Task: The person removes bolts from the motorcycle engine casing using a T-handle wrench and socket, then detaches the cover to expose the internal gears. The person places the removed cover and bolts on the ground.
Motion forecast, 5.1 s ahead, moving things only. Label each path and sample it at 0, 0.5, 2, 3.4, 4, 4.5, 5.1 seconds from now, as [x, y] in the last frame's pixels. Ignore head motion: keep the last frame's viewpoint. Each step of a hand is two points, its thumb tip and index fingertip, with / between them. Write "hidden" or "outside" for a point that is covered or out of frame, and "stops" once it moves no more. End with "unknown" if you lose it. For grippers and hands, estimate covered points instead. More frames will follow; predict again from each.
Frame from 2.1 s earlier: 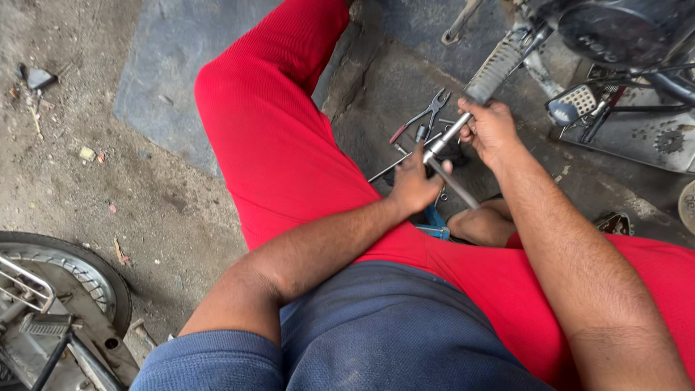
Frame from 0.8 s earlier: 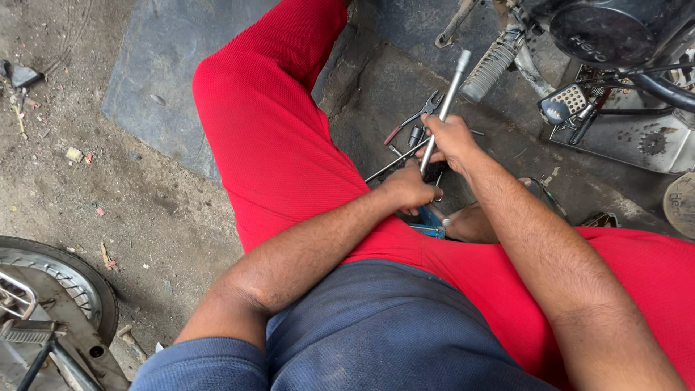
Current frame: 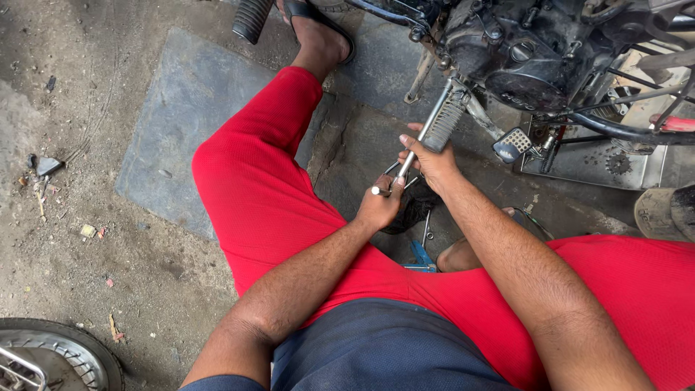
large chrome T-handle socket wrench: [421, 136] [411, 142] [408, 154] [397, 144] [395, 136] [402, 139] [401, 135]
left hand: [403, 180]/[398, 188] [375, 161]/[381, 170] [377, 197]/[371, 192] [373, 224]/[351, 180] [370, 180]/[352, 173] [364, 189]/[342, 168] [384, 193]/[346, 149]
right hand: [403, 141]/[410, 128] [390, 180]/[382, 178] [388, 213]/[396, 205] [384, 167]/[379, 184] [376, 151]/[372, 149] [390, 146]/[386, 149] [392, 137]/[385, 143]

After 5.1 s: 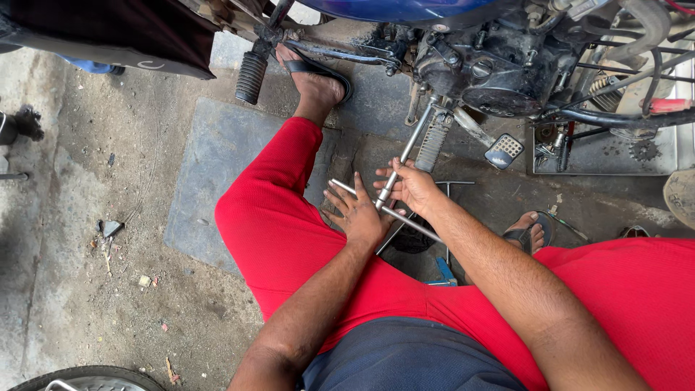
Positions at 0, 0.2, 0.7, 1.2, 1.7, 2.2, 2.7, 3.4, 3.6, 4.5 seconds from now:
large chrome T-handle socket wrench: [404, 156] [405, 159] [411, 158] [406, 159] [403, 159] [403, 159] [404, 163] [400, 150] [403, 173] [431, 245]
left hand: [396, 213]/[354, 177] [402, 207]/[370, 185] [359, 203]/[367, 205] [357, 209]/[355, 205] [357, 198]/[380, 217] [362, 194]/[384, 208] [381, 177]/[402, 184] [384, 177]/[371, 183] [366, 181]/[376, 198] [441, 87]/[448, 89]
right hand: [396, 160]/[391, 165] [396, 160]/[391, 165] [395, 160]/[397, 164] [395, 157]/[395, 162] [396, 151]/[393, 159] [397, 150]/[395, 156] [407, 144]/[407, 144] [400, 146]/[402, 146] [398, 160]/[395, 166] [471, 92]/[459, 87]

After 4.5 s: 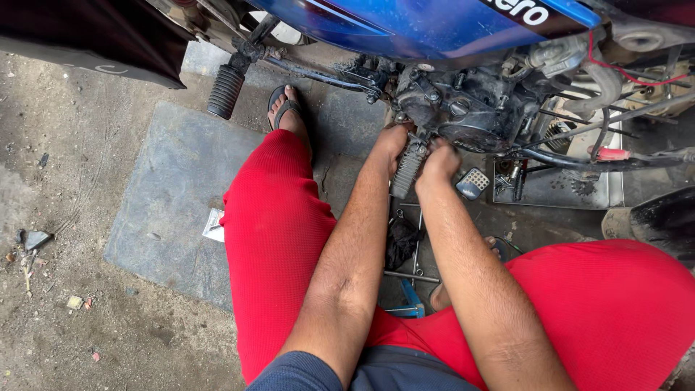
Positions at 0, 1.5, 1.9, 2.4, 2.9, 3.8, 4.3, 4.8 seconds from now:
ribbed grey footpeg with bracket: [409, 167] [412, 167] [418, 165] [423, 164] [428, 163] [405, 175] stops
left hand: [415, 120]/[421, 122] [412, 115]/[423, 119] [411, 117]/[418, 127] [426, 110]/[429, 120] [412, 115]/[414, 123] [413, 119]/[423, 130] [409, 126]/[426, 132] [401, 129]/[418, 133]
right hand: [444, 128]/[432, 122] [435, 124]/[428, 121] [440, 125]/[434, 125] [457, 134]/[453, 134] [441, 136]/[440, 136] [432, 127]/[427, 128] [433, 125]/[425, 125] [432, 136]/[425, 133]

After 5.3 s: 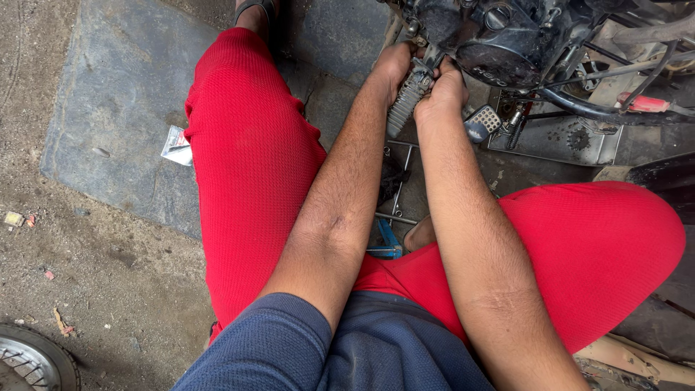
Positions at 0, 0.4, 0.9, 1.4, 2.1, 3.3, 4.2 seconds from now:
left hand: [413, 44]/[430, 51] [413, 43]/[431, 47] [417, 40]/[436, 51] [425, 33]/[442, 47] [424, 39]/[438, 48] [421, 34]/[440, 46] [425, 39]/[437, 51]
right hand: [453, 57]/[441, 54] [452, 56]/[441, 51] [455, 54]/[444, 51] [453, 41]/[445, 41] [454, 51]/[445, 51] stops

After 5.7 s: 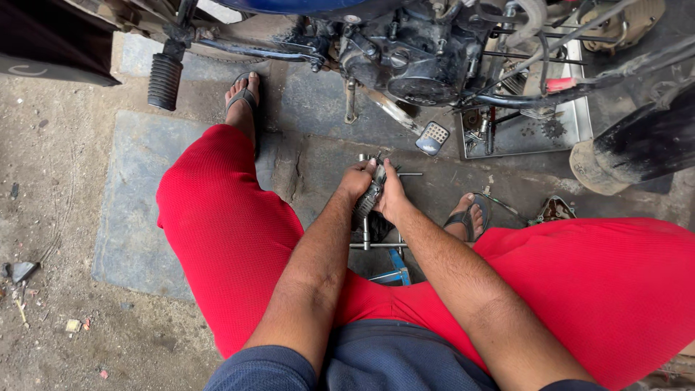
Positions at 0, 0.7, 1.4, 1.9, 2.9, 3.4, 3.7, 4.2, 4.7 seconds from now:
ribbed grey footpeg with bracket: [371, 193] [399, 212] [499, 149] [504, 159] [514, 179] stops
black rag: [380, 226] [380, 226] [380, 226] [380, 226] [380, 226] [364, 229] [354, 215] [337, 189] [337, 189]
left hand: [379, 155]/[383, 163] [394, 175]/[393, 169] [382, 159]/[375, 163] [374, 171]/[366, 175] [383, 196]/[376, 194] [362, 123]/[358, 111] [372, 201]/[378, 184] [375, 160]/[389, 139] [352, 167]/[364, 146]
right hand: [386, 152]/[362, 167] [405, 160]/[388, 180] [537, 105]/[524, 111] [508, 145]/[565, 130] [493, 156]/[502, 162] [377, 217]/[377, 188] [365, 219]/[377, 197] [384, 216]/[388, 212] [363, 219]/[365, 216]

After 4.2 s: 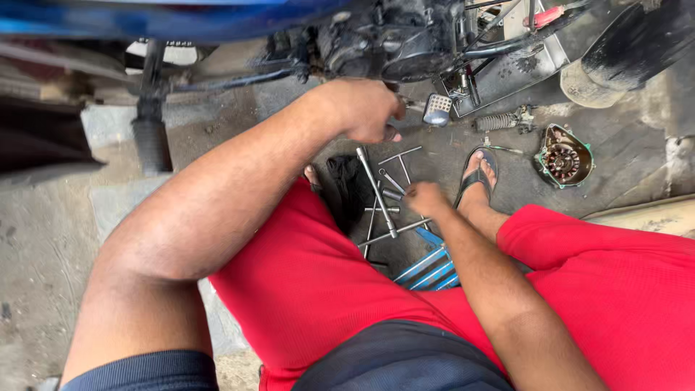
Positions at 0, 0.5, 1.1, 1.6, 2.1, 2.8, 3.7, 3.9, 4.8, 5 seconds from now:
long thin T-handle wrench: [371, 223] [371, 223] [362, 238] [377, 233] [370, 161] [371, 121] [350, 135] [340, 110] [336, 128] [343, 143]
left hand: [396, 143]/[400, 119] [384, 158]/[384, 133] [314, 150]/[319, 144] [366, 131]/[370, 127] [349, 94]/[345, 86] [334, 62]/[338, 58] [343, 76]/[344, 64] [346, 113]/[340, 120] [355, 180]/[336, 168] [327, 166]/[358, 169]
right hand: [402, 197]/[403, 192] [386, 208]/[384, 204] [348, 212]/[351, 219] [354, 224]/[352, 231] [379, 184]/[369, 180] [374, 155]/[367, 151] [354, 144]/[335, 144] [350, 141]/[343, 158] [327, 138]/[321, 140] [322, 143]/[322, 145]

